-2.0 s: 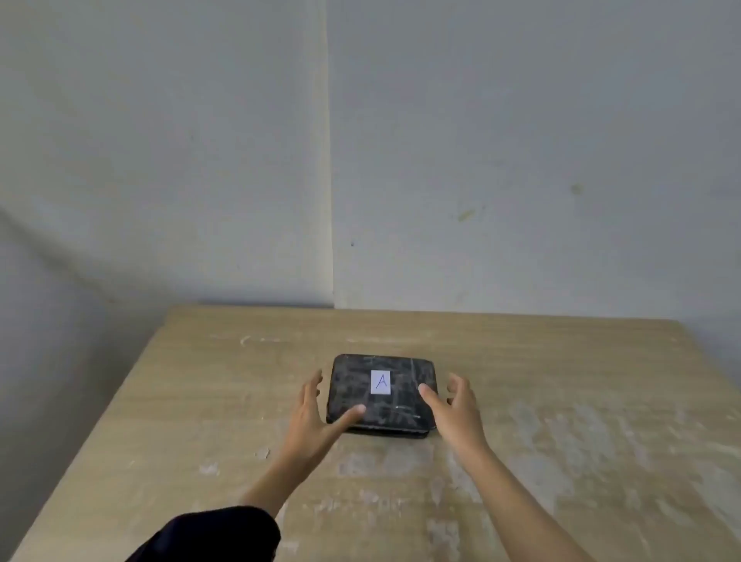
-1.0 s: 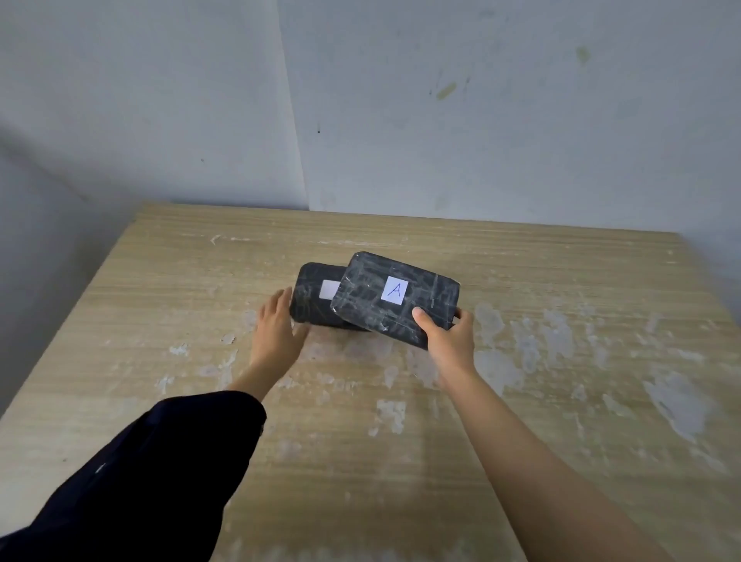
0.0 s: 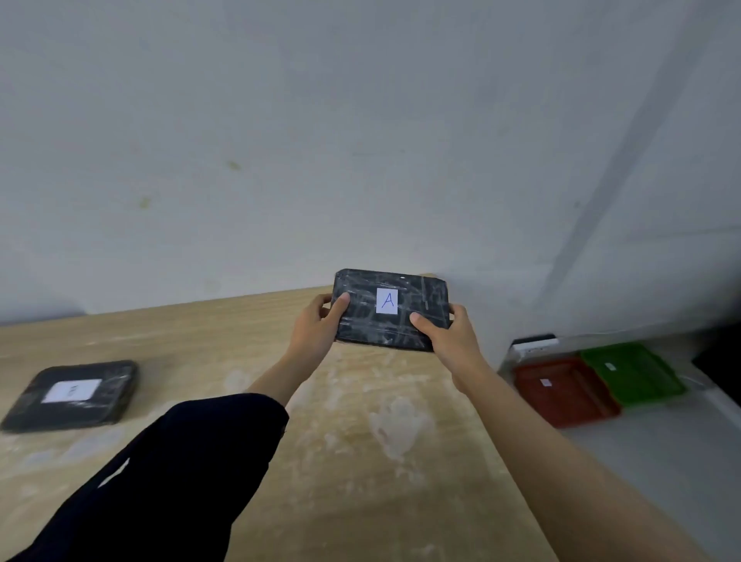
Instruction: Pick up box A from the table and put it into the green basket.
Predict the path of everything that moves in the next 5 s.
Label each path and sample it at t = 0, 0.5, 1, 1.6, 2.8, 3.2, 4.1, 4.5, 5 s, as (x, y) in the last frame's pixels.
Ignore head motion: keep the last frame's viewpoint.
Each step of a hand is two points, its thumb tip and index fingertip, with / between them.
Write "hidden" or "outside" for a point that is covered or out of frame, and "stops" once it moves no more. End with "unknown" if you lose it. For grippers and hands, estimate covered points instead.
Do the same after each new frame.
black wrapped box labeled A: (390, 309) (612, 298) outside outside outside (680, 359) (627, 382) (635, 382) outside
left hand: (346, 292)/(346, 301) (545, 281)/(527, 291) (683, 274)/(653, 276) outside/(728, 234) (710, 315)/(687, 317) (646, 358)/(639, 362) (608, 387)/(593, 382) (611, 385)/(592, 379) (695, 314)/(676, 311)
right hand: (412, 313)/(436, 305) (604, 305)/(612, 299) outside/(740, 291) outside (735, 317)/(727, 310) (672, 361)/(669, 355) (625, 382)/(630, 378) (631, 378)/(637, 370) (721, 313)/(709, 308)

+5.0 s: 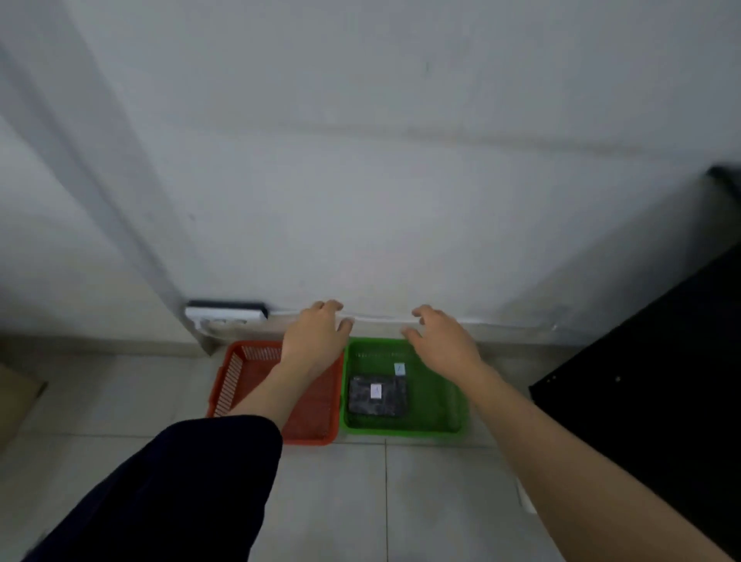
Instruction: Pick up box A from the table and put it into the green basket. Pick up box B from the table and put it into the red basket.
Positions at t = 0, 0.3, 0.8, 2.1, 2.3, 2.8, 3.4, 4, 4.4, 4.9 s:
left hand: (349, 315)/(339, 302) (235, 62)/(237, 84) unknown
right hand: (403, 322)/(413, 309) (349, 102)/(364, 117) unknown

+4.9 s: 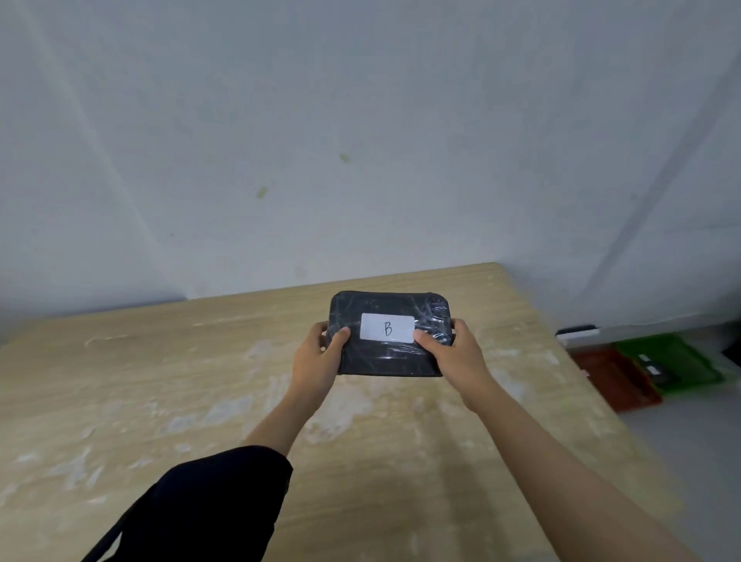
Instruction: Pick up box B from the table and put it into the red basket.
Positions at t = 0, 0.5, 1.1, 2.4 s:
black wrapped box labeled B: (389, 334) (578, 282) outside (614, 363)
left hand: (344, 325)/(344, 327) (527, 264)/(523, 292) (707, 246)/(683, 274) (589, 365)/(578, 364)
right hand: (415, 328)/(432, 322) (600, 279)/(607, 278) outside (625, 359)/(626, 358)

